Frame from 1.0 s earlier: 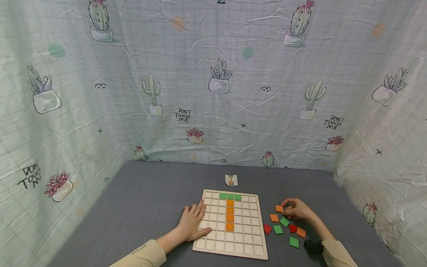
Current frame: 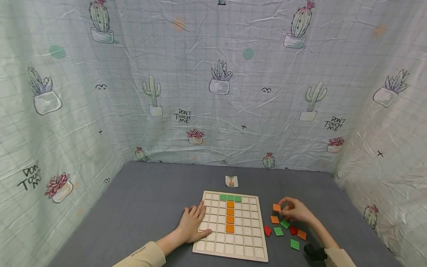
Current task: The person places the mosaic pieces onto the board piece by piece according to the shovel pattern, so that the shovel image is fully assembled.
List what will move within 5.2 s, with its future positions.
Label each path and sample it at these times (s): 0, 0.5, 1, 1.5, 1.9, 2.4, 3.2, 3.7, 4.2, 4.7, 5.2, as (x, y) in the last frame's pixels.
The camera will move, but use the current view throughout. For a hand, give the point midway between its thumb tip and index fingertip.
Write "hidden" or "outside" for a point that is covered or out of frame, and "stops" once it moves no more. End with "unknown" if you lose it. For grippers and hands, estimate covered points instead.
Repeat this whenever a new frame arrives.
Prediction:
orange square mosaic tile: (276, 208) (268, 212) (257, 218) (244, 220) (235, 221) (228, 223) (225, 226) (221, 226) stops
right hand: (278, 210) (269, 215) (257, 221) (244, 224) (236, 224) (228, 226) (222, 228) stops

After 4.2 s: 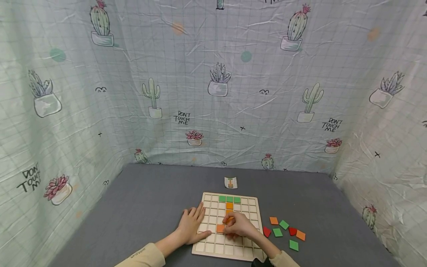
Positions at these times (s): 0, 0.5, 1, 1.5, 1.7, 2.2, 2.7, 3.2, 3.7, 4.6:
right hand: (221, 230) (221, 229) (222, 227) (232, 224) (237, 223) (252, 221) (266, 220) (275, 218) stops

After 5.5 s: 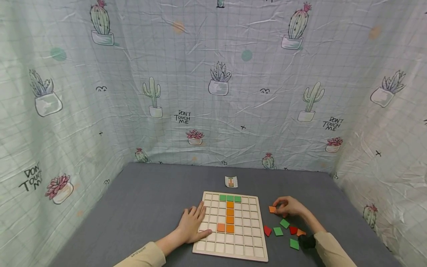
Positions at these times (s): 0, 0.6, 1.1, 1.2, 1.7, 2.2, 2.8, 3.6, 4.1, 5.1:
orange square mosaic tile: (272, 209) (272, 209) (272, 206) (272, 206) (272, 206) (272, 206) (271, 206) (268, 208) (262, 216) (242, 230)
right hand: (274, 211) (273, 211) (273, 209) (273, 208) (273, 208) (273, 209) (273, 208) (270, 211) (263, 219) (243, 233)

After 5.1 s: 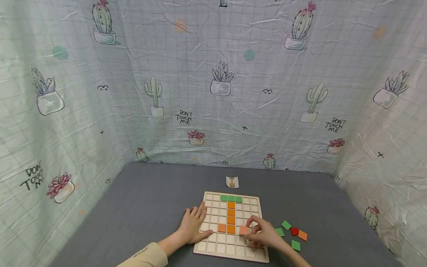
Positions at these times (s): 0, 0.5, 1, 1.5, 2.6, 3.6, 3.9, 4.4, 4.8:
orange square mosaic tile: (244, 231) (238, 234) (232, 237) stops
right hand: (245, 234) (238, 238) (233, 241) (231, 242) (232, 242) (231, 242) (232, 241) (236, 241) (245, 242)

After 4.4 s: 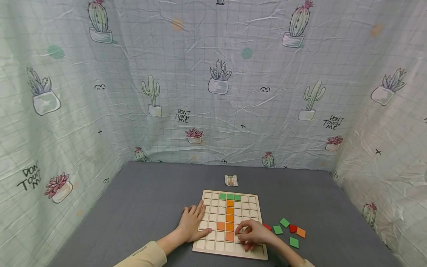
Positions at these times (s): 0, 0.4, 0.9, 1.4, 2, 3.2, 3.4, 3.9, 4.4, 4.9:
right hand: (235, 239) (244, 239) (259, 237) (277, 236) (298, 236) (302, 239) stops

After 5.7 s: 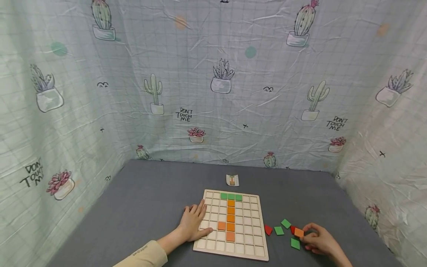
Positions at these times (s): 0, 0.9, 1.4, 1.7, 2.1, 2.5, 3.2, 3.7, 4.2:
orange square mosaic tile: (299, 233) (276, 229) (264, 229) (260, 228) (253, 227) (249, 229) (243, 230) (240, 228) (239, 228)
right hand: (300, 238) (277, 233) (264, 232) (259, 231) (253, 230) (250, 232) (244, 233) (240, 231) (241, 230)

